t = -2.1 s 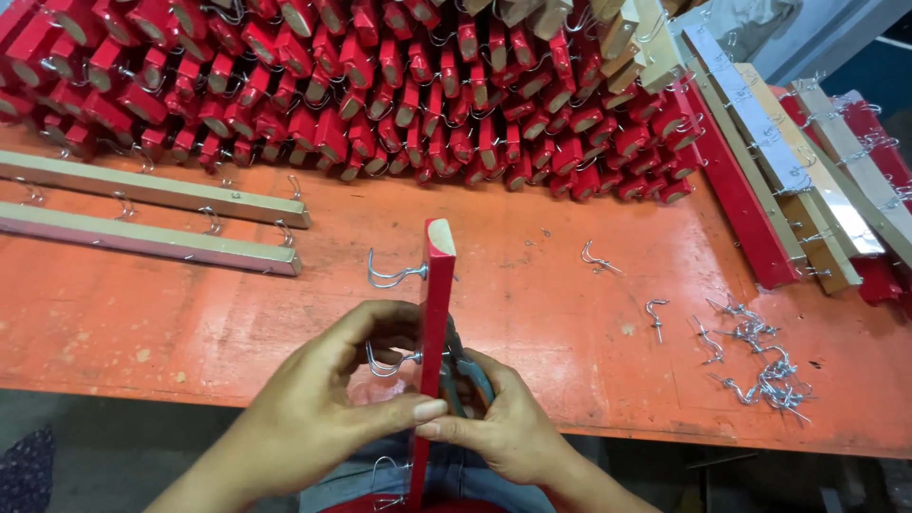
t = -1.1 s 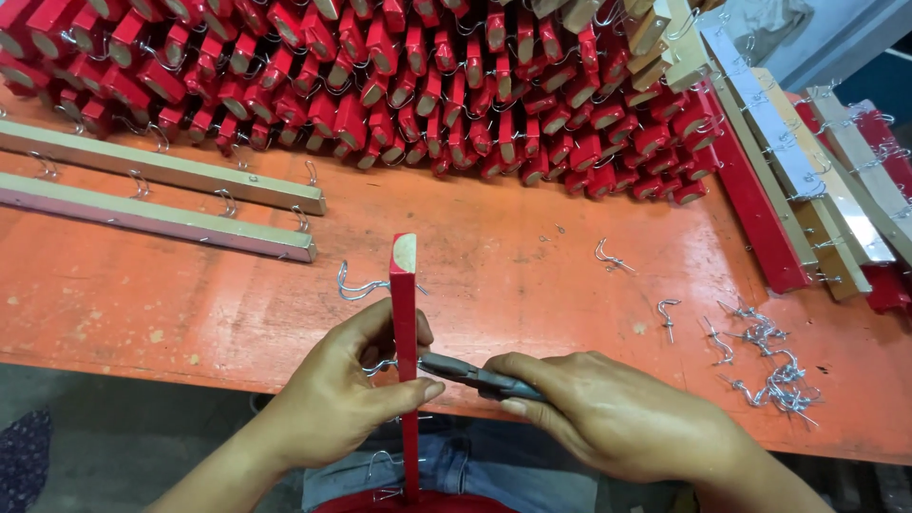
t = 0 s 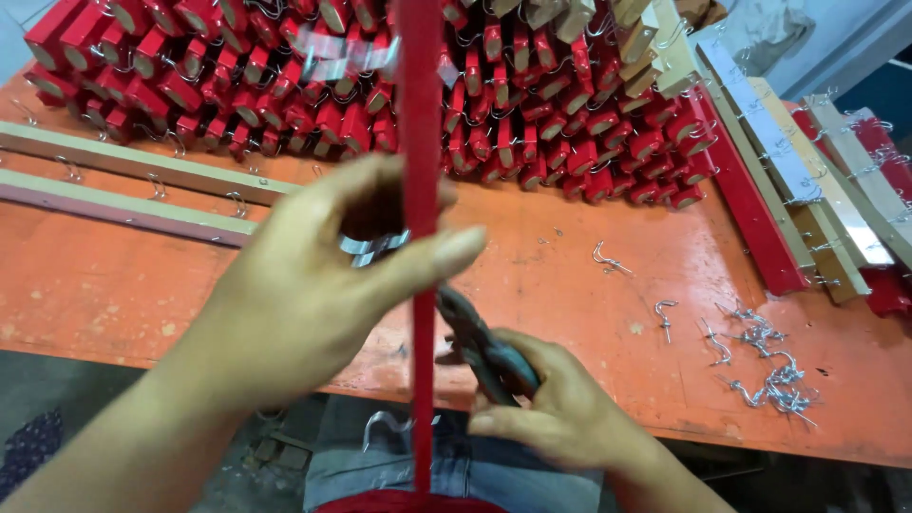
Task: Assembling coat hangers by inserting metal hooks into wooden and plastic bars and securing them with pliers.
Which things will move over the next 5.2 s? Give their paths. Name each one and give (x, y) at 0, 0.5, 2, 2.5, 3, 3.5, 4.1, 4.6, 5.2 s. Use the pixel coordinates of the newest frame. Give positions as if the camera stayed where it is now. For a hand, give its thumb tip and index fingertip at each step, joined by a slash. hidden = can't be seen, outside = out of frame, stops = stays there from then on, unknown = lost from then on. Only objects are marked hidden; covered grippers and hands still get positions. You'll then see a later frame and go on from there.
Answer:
red hanger bar with metal hooks: (422, 228) (584, 180) (580, 183) (537, 147) (552, 151) (512, 150) (531, 171) (635, 215) (545, 299)
pliers with dark teal handles: (482, 349) (603, 252) (589, 240) (619, 235) (620, 215) (555, 248) (602, 236) (749, 183) (610, 248)
left hand: (471, 240)/(457, 214) (592, 153)/(559, 16) (604, 231)/(603, 174) (560, 208)/(555, 173) (567, 213)/(567, 162) (544, 204)/(534, 161) (560, 176)/(542, 154) (581, 241)/(568, 265) (532, 196)/(521, 208)
right hand: (465, 421)/(447, 355) (539, 285)/(548, 263) (531, 276)/(533, 236) (636, 259)/(607, 233) (641, 232)/(608, 220) (579, 230)/(549, 284) (540, 292)/(575, 209) (707, 253)/(677, 191) (574, 268)/(542, 263)

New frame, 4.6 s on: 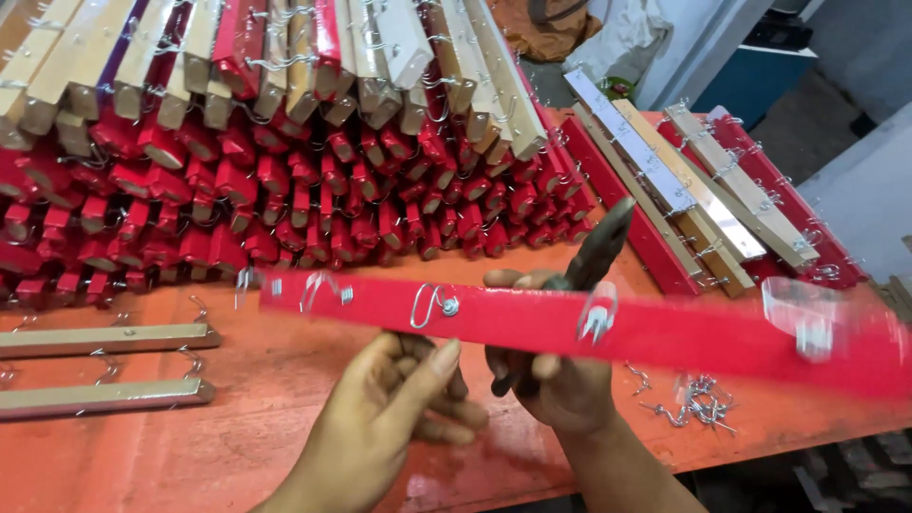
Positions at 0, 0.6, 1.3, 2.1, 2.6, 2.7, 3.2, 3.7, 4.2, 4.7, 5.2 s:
red hanger bar with metal hooks: (492, 316) (426, 419) (380, 448) (338, 467) (358, 467) (359, 466) (341, 467) (380, 459) (385, 466) (379, 466) (379, 484)
pliers with dark teal handles: (577, 278) (481, 349) (418, 369) (465, 391) (452, 408) (453, 407) (406, 449) (429, 422) (433, 424) (427, 396) (426, 418)
left hand: (450, 350)/(448, 370) (374, 337)/(374, 342) (199, 305)/(325, 266) (316, 336)/(351, 330) (355, 350)/(367, 340) (354, 351)/(368, 338) (331, 340)/(334, 341) (336, 312)/(366, 260) (321, 302)/(337, 283) (326, 288)/(319, 272) (315, 302)/(303, 286)
right hand: (548, 363)/(525, 285) (440, 390)/(426, 369) (382, 413)/(377, 404) (469, 418)/(480, 429) (463, 422)/(474, 446) (464, 421)/(478, 440) (415, 424)/(428, 506) (396, 488)/(393, 438) (395, 497)/(391, 432) (364, 480)/(386, 404) (363, 512)/(384, 438)

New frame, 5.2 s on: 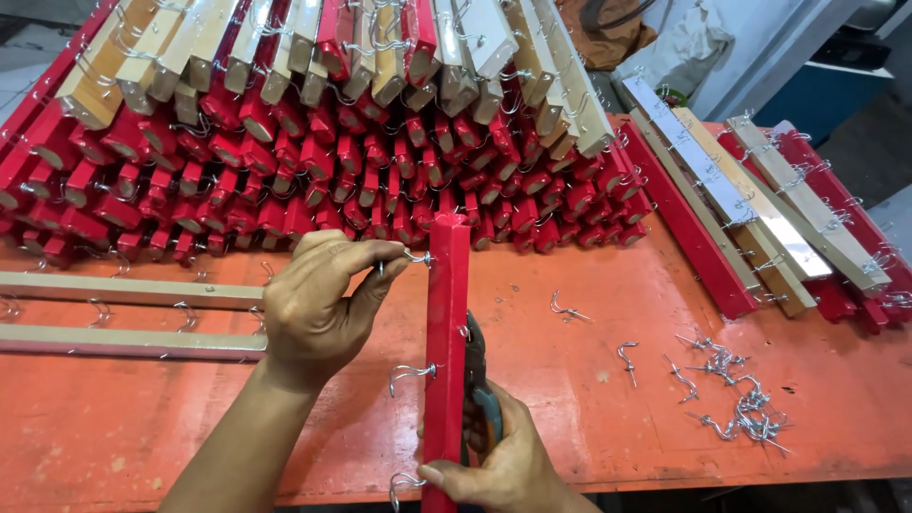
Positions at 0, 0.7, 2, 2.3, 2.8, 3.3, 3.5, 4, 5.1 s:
red hanger bar with metal hooks: (443, 442) (428, 445) (415, 468) (433, 470) (435, 459) (411, 456) (406, 459) (418, 452) (398, 383)
pliers with dark teal handles: (480, 392) (467, 401) (472, 399) (544, 332) (528, 310) (494, 326) (461, 363) (461, 395) (499, 373)
left hand: (402, 265)/(394, 250) (393, 179)/(461, 238) (409, 237)/(425, 262) (434, 245)/(431, 272) (446, 241)/(439, 266) (410, 238)/(409, 270) (412, 235)/(410, 266) (403, 168)/(440, 199) (379, 331)/(395, 332)
right hand: (421, 470)/(438, 408) (402, 490)/(410, 400) (455, 443)/(443, 417) (562, 353)/(557, 377) (540, 325)/(544, 346) (501, 303)/(537, 376) (478, 331)/(486, 422) (410, 442)/(415, 400) (492, 398)/(498, 355)

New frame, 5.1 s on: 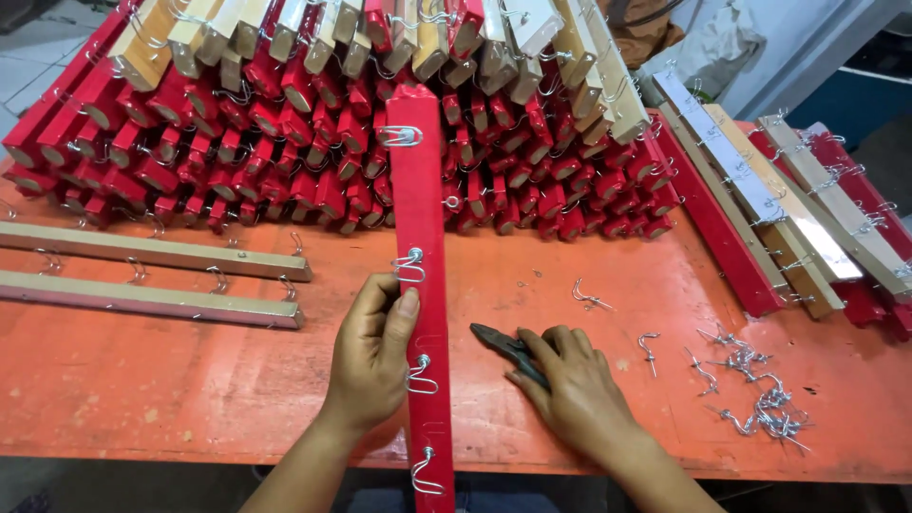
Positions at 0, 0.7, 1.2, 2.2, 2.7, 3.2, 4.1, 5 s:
red hanger bar with metal hooks: (426, 349) (469, 392) (463, 389) (462, 396) (466, 396) (457, 390) (457, 393) (451, 384)
pliers with dark teal handles: (519, 353) (549, 329) stops
left hand: (410, 297)/(424, 300) (479, 349)/(485, 362) (476, 350)/(481, 362) (477, 353)/(476, 365) (483, 353)/(489, 365) (471, 349)/(472, 366) (475, 351)/(472, 372) (471, 337)/(457, 357)
right hand: (510, 377)/(518, 337) (554, 298)/(558, 286) (549, 307)/(550, 300) (552, 297)/(541, 315) (551, 309)/(555, 304) (544, 311)/(545, 306) (548, 306)/(547, 304) (537, 284)/(531, 306)

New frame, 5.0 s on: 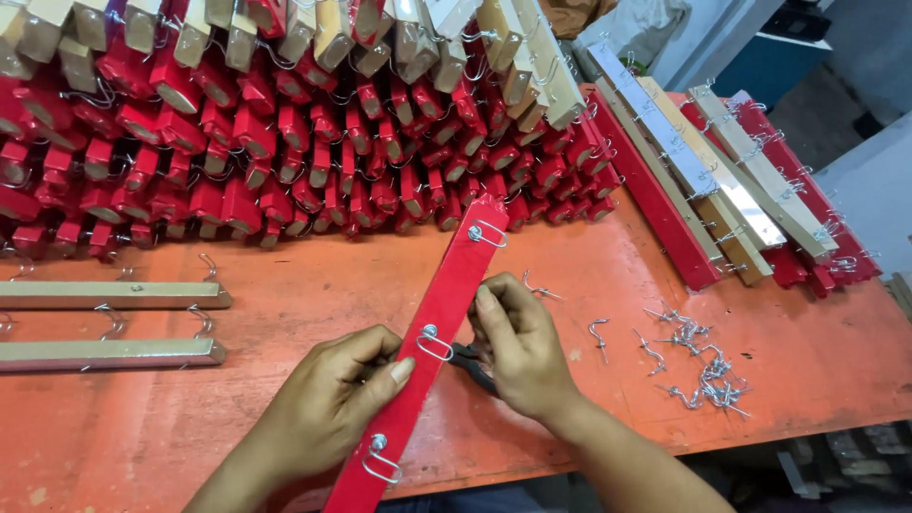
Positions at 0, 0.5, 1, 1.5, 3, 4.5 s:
red hanger bar with metal hooks: (393, 416) (386, 415) (386, 415) (388, 412) (3, 348) hidden
left hand: (410, 363)/(398, 385) (402, 361)/(398, 385) (403, 362)/(399, 381) (395, 363)/(396, 375) outside (587, 209)/(586, 185)
right hand: (480, 293)/(475, 316) (484, 306)/(486, 293) (475, 293)/(471, 312) (465, 283)/(464, 310) (194, 392)/(204, 368) (655, 223)/(658, 215)

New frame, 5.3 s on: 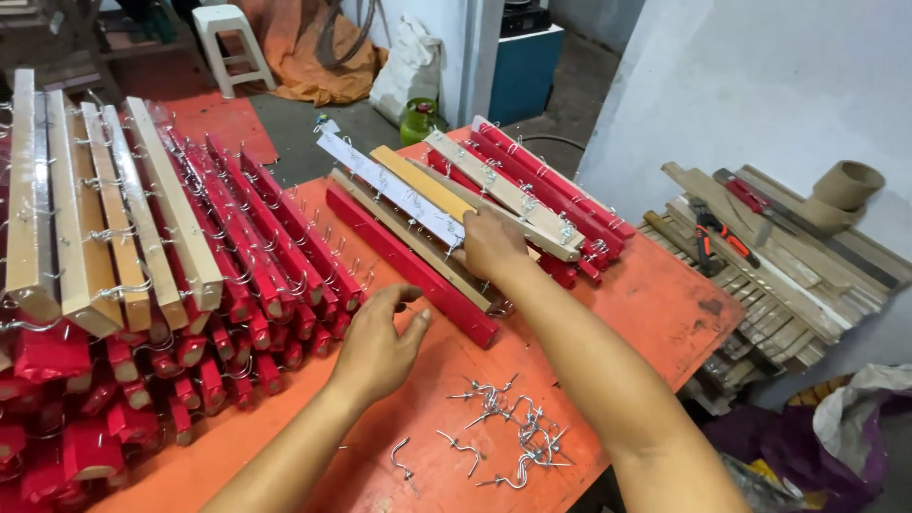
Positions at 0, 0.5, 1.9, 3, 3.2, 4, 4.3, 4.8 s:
brown wooden hanger bar with metal hooks: (410, 239) (410, 239) (388, 233) (243, 468) outside outside outside outside
white hanger bar with metal hooks: (393, 188) (393, 175) (369, 191) (367, 204) stops
left hand: (428, 315)/(419, 295) (430, 315)/(423, 304) (412, 348)/(408, 332) (257, 407)/(292, 364) (187, 454)/(203, 430) outside outside outside
right hand: (455, 257)/(470, 228) (433, 295)/(447, 267) (447, 260)/(464, 265) (531, 418)/(527, 344) (584, 373)/(600, 332) (258, 502)/(253, 479) outside outside

